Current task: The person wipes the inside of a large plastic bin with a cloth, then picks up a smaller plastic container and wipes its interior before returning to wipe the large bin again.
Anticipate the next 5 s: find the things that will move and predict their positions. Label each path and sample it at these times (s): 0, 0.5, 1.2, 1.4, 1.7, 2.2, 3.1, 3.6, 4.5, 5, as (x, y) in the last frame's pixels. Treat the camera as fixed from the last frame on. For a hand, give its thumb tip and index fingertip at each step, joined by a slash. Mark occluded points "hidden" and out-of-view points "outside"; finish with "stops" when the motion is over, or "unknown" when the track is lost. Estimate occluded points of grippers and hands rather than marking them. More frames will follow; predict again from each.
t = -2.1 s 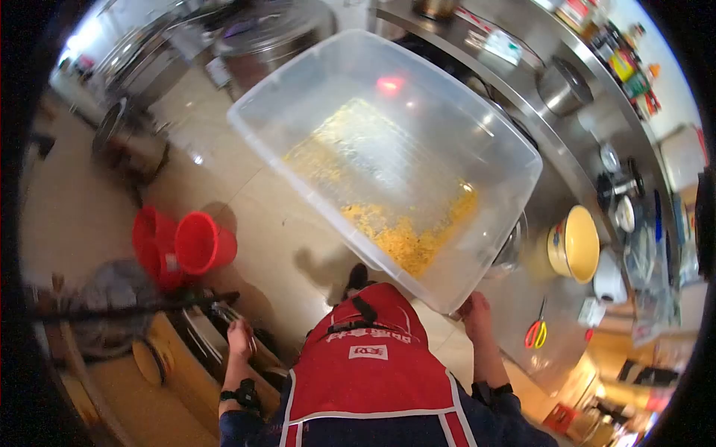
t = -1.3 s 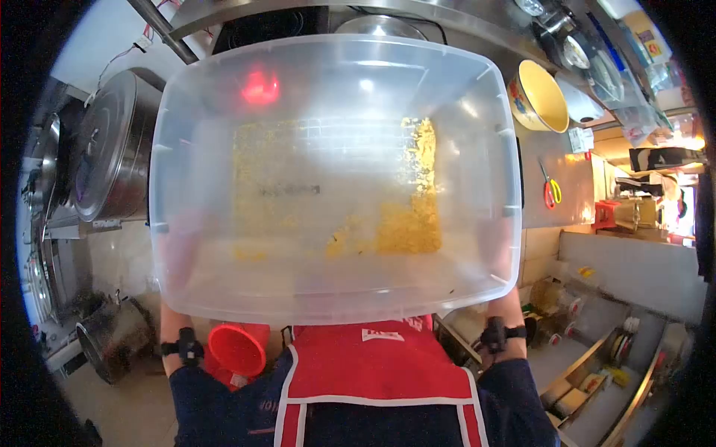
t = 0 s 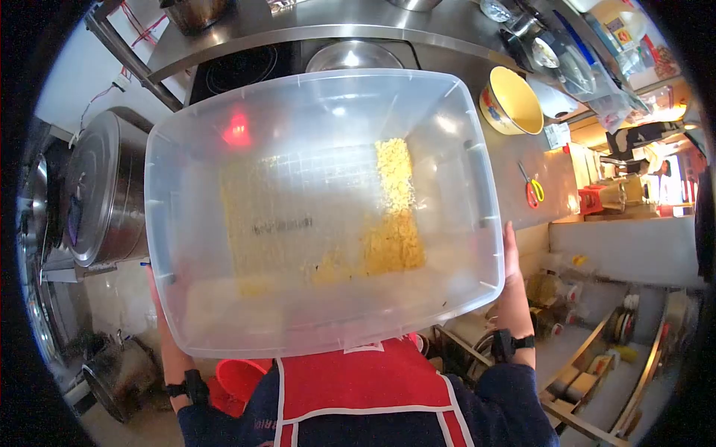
large translucent plastic bin: (324, 212) (341, 215) (328, 213) (318, 206) (292, 233) (312, 255) (430, 432) (410, 394) (391, 391) (388, 389)
left hand: (149, 273)/(174, 265) (134, 239)/(152, 225) (131, 206)/(135, 198) (140, 144)/(138, 139) (163, 97)/(167, 103) (195, 86)/(189, 105) (406, 339)/(390, 333) (350, 340)/(334, 337) (339, 344)/(324, 338) (351, 341)/(339, 330)
right hand: (509, 225)/(478, 226) (501, 226)/(488, 229) (502, 318)/(484, 308) (442, 347)/(425, 332) (349, 357)/(341, 334) (360, 352)/(352, 339) outside (470, 408)/(466, 407) (449, 415)/(443, 416) (448, 420)/(443, 416)

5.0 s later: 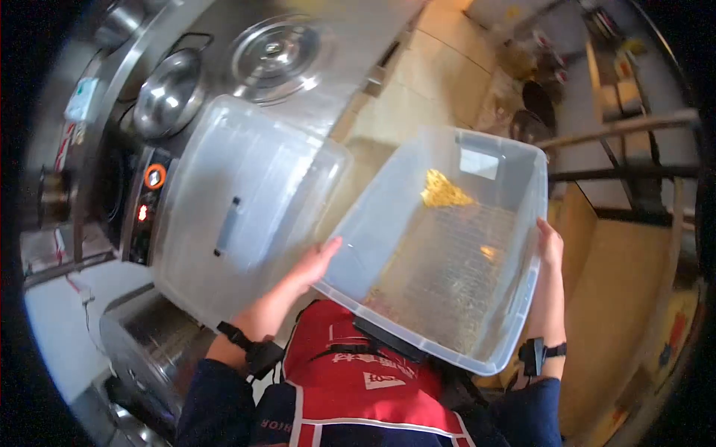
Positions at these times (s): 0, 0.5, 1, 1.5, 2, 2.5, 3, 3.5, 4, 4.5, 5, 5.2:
large translucent plastic bin: (439, 248) (456, 214) (525, 126) (541, 97) (517, 136) (525, 161) (536, 167) (556, 169) (561, 170) (560, 171) (555, 170) (554, 171)
left hand: (338, 239)/(333, 245) (318, 180)/(332, 197) (381, 26)/(408, 69) (496, 34)/(498, 31) (523, 55)/(519, 56) (571, 98)/(542, 81) (593, 115)/(576, 106) (607, 110)/(590, 100) (608, 108)/(590, 99) (613, 122)/(597, 112) (611, 114)/(595, 107) (618, 124)/(605, 118)
right hand: (542, 219)/(533, 221) (567, 241)/(556, 232) (567, 183)/(559, 184) (569, 181)/(553, 187) (528, 251)/(522, 252) (504, 268)/(503, 262) (496, 280)/(492, 276) (512, 270)/(506, 264) (518, 265)/(511, 260) (514, 267)/(508, 264) (507, 267)/(503, 261) (499, 276)/(495, 269)

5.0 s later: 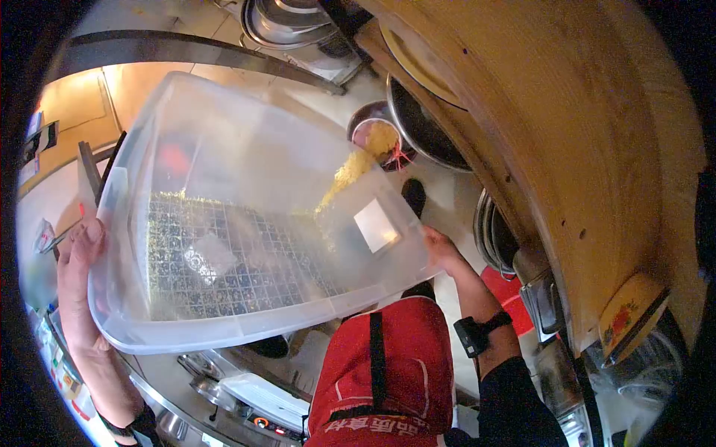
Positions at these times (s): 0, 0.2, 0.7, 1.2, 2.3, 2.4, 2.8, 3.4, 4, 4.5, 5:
large translucent plastic bin: (246, 223) (247, 227) (242, 228) (242, 227) (206, 253) (217, 270) (206, 286) (112, 420) (102, 416) (90, 386) (90, 380)
left hand: (76, 238)/(96, 225) (75, 243)/(92, 228) (81, 250)/(100, 233) (89, 240)/(103, 229) (120, 351)/(122, 330) (143, 379)/(139, 351) (174, 426)/(167, 421) unknown
right hand: (416, 237)/(411, 226) (425, 240)/(417, 231) (418, 243)/(411, 233) (417, 253)/(410, 243) (406, 225)/(407, 209) (426, 231)/(428, 213) (462, 193)/(459, 170) (151, 308)/(158, 292) (104, 262)/(109, 251) (108, 240)/(111, 233) (117, 235)/(118, 220)

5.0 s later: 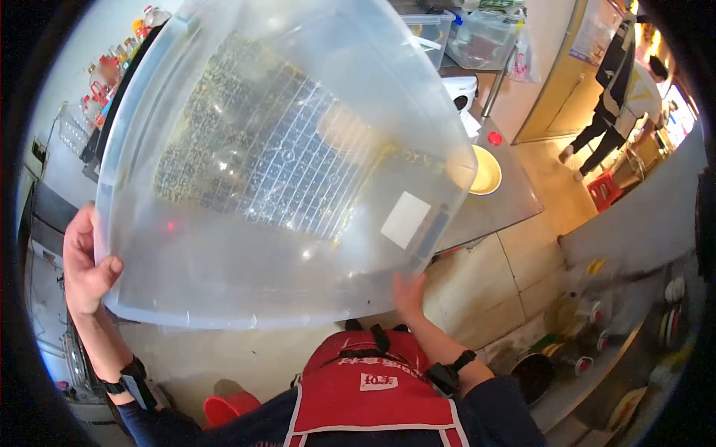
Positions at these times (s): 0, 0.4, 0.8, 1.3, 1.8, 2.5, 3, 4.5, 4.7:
large translucent plastic bin: (274, 162) (288, 158) (303, 147) (288, 204) (293, 201) (323, 158) (352, 142) (299, 103) (295, 97)
white paper tissue: (463, 122) (463, 122) (463, 122) (474, 116) (474, 82) (474, 100) (470, 119) (227, 79) (234, 71)
left hand: (126, 259)/(117, 224) (142, 230)/(134, 202) (142, 201)/(129, 181) (128, 244)/(100, 241) (127, 238)/(93, 217) (201, 111)/(158, 99) (217, 76)/(196, 61) (200, 73)/(207, 63) (205, 67)/(214, 54)
right hand: (397, 274)/(410, 270) (393, 280)/(408, 274) (410, 281)/(413, 270) (474, 123)/(482, 122) (478, 81)/(476, 84) (479, 96)/(479, 93) (467, 123)/(465, 121) (230, 80)/(252, 52) (233, 74)/(235, 60)

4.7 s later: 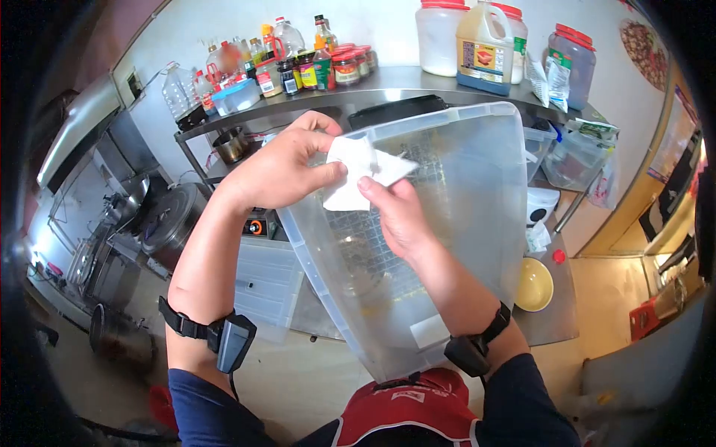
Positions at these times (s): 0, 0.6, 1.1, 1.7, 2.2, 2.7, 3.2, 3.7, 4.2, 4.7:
large translucent plastic bin: (408, 235) (425, 225) (408, 203) (393, 184) (378, 182) (377, 187) (394, 191) (386, 190) (388, 189) (371, 187)
white paper tissue: (360, 170) (345, 151) (431, 142) (335, 200) (320, 158) (365, 263) (316, 163) (386, 158) (344, 193) (328, 190)
left hand: (341, 173)/(350, 158) (348, 159)/(347, 161) (349, 149)/(345, 129) (345, 144)/(336, 131) (369, 145)/(355, 131) (363, 143)/(348, 134) (339, 144)/(329, 127) (351, 139)/(340, 127) (363, 141)/(348, 132) (353, 146)/(346, 137)
right hand: (362, 183)/(364, 162) (347, 173)/(357, 153) (430, 153)/(434, 149) (345, 197)/(349, 199) (326, 170)/(319, 165) (374, 267)/(366, 263) (325, 170)/(317, 166) (398, 166)/(392, 159) (357, 203)/(345, 197) (332, 201)/(331, 195)

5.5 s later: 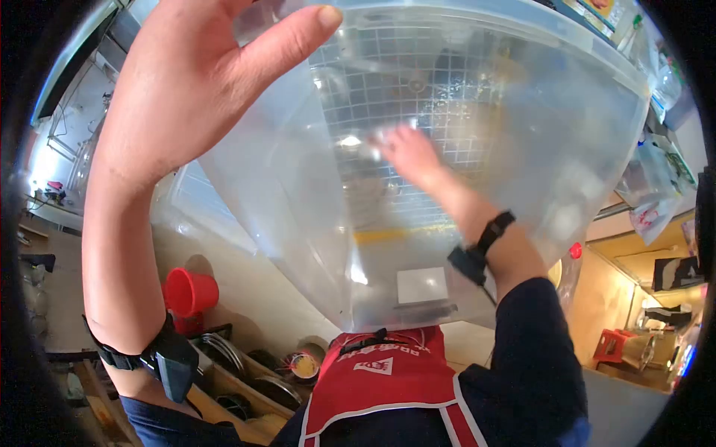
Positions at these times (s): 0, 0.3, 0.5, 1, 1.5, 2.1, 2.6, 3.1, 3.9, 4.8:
large translucent plastic bin: (416, 151) (442, 148) (455, 141) (450, 134) (440, 130) (482, 132) (476, 132) (467, 130) (455, 134) (461, 126)
white paper tissue: (380, 143) (388, 183) (443, 42) (408, 191) (389, 215) (463, 36) (480, 69) (463, 183) (425, 175) (434, 60)
left hand: (309, 19)/outside (309, 11)/outside (316, 4)/outside (320, 4)/outside (309, 6)/outside (344, 4)/outside outside outside (320, 1)/outside (329, 7)/outside
right hand: (392, 149)/(371, 138) (402, 184)/(400, 181) (454, 57)/(451, 50) (428, 196)/(414, 188) (401, 214)/(393, 210) (475, 42)/(471, 31) (489, 82)/(490, 76) (470, 191)/(469, 185) (447, 183)/(438, 174) (442, 84)/(443, 82)

